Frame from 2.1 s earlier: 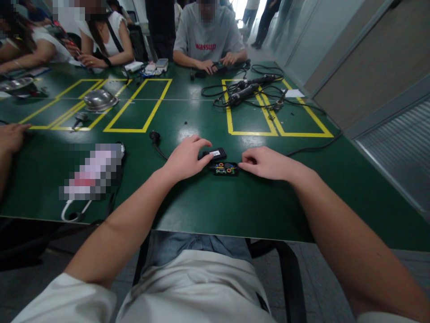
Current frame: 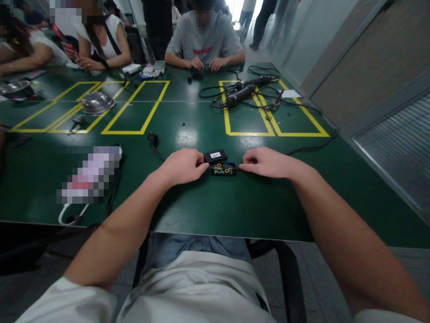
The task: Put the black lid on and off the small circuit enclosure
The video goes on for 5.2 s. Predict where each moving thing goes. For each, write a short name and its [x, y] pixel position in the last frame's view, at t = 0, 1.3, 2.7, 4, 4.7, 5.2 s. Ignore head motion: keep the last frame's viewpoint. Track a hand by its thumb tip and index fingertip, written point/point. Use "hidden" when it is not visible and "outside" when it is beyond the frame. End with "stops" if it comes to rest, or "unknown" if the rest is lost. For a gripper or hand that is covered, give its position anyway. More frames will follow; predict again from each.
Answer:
black enclosure lid with white label: [215, 156] [213, 155] [225, 167] stops
left hand: [207, 166]/[199, 171] [206, 158]/[211, 153] [220, 172]/[224, 166] [220, 173]/[226, 168] [220, 174]/[226, 166] [220, 173]/[227, 164]

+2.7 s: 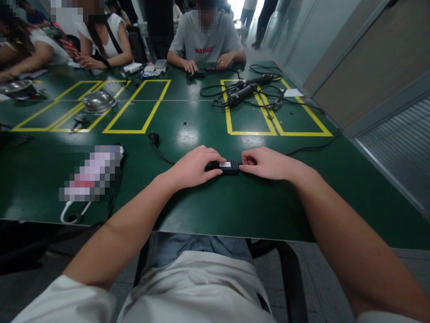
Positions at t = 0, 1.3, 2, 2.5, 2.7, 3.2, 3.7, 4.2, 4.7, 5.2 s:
black enclosure lid with white label: [226, 166] [226, 166] [226, 167] [227, 167] [227, 163] [214, 155] stops
left hand: [221, 171]/[225, 166] [221, 173]/[227, 167] [221, 173]/[227, 166] [221, 173]/[228, 164] [222, 168]/[227, 153] [209, 158]/[212, 153] [211, 159]/[199, 168] [213, 162]/[199, 171] [212, 162]/[198, 169] [213, 160]/[203, 168]

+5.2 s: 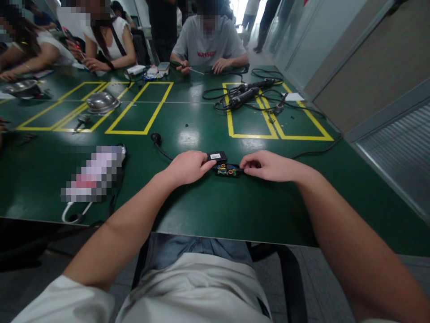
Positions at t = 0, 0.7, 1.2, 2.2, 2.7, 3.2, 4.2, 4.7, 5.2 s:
black enclosure lid with white label: [215, 157] [209, 154] [226, 165] [227, 165] [225, 155] [217, 156] [215, 153] [226, 165] [224, 155]
left hand: [214, 162]/[204, 170] [209, 158]/[211, 154] [221, 173]/[232, 164] [224, 173]/[232, 166] [222, 160]/[227, 144] [212, 158]/[203, 166] [212, 159]/[214, 154] [221, 172]/[230, 168] [218, 161]/[224, 153]
right hand: [241, 174]/[241, 175] [240, 169]/[237, 170] [240, 168]/[234, 166] [230, 174]/[226, 166] [231, 167]/[236, 167] [234, 163]/[246, 174] [235, 160]/[244, 169] stops

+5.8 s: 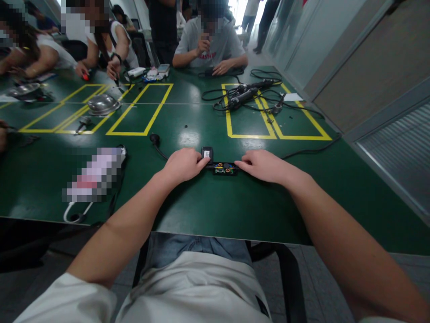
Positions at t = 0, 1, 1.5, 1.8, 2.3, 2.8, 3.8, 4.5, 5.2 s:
black enclosure lid with white label: [207, 155] [207, 154] [209, 153] [212, 155] [228, 165] [227, 156] [218, 154] stops
left hand: [208, 158]/[196, 170] [213, 158]/[204, 146] [210, 159]/[210, 148] [213, 160]/[214, 149] [226, 170]/[234, 159] [224, 163]/[230, 149] [215, 160]/[219, 142] [214, 160]/[201, 170] [214, 161]/[201, 172]

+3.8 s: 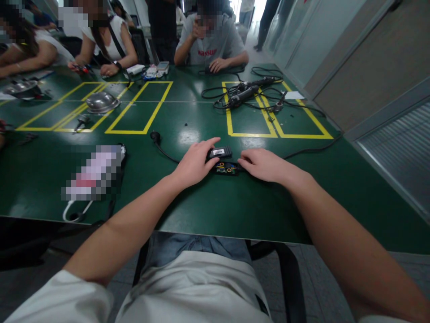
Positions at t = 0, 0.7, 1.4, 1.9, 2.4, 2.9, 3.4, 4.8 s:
left hand: [215, 159]/[220, 141] [214, 158]/[201, 169] [215, 160]/[201, 170] [217, 162]/[204, 170] [217, 162]/[206, 166] [216, 162]/[211, 158] [211, 158]/[215, 151] [212, 160]/[214, 154]
right hand: [236, 161]/[242, 169] [234, 163]/[251, 172] [233, 166]/[251, 174] [235, 165]/[242, 173] [238, 167]/[242, 173] [238, 169]/[240, 172] [239, 176]/[241, 173] [234, 172]/[246, 174]

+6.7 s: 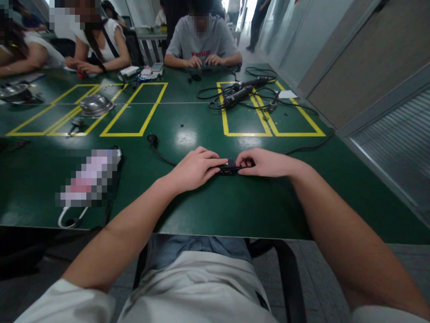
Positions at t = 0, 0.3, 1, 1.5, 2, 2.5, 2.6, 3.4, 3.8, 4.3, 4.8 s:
black enclosure lid with white label: [224, 164] [225, 166] [226, 166] [211, 155] [206, 154] [206, 154] [206, 154] [208, 152] [223, 158] [224, 160] [223, 165]
left hand: [219, 167]/[229, 161] [219, 172]/[230, 166] [221, 173]/[230, 167] [207, 159]/[209, 147] [209, 163]/[195, 171] [210, 163]/[195, 172] [210, 163]/[194, 172] [207, 157]/[212, 151] [217, 166]/[228, 155] [221, 166]/[229, 156] [220, 172]/[227, 166]
right hand: [236, 176]/[237, 172] [236, 175]/[237, 172] [236, 174]/[238, 172] [234, 172]/[242, 173] [230, 167]/[249, 171] [230, 167]/[250, 171] [230, 166]/[250, 171] [232, 169]/[236, 171] [235, 172]/[235, 172] stops

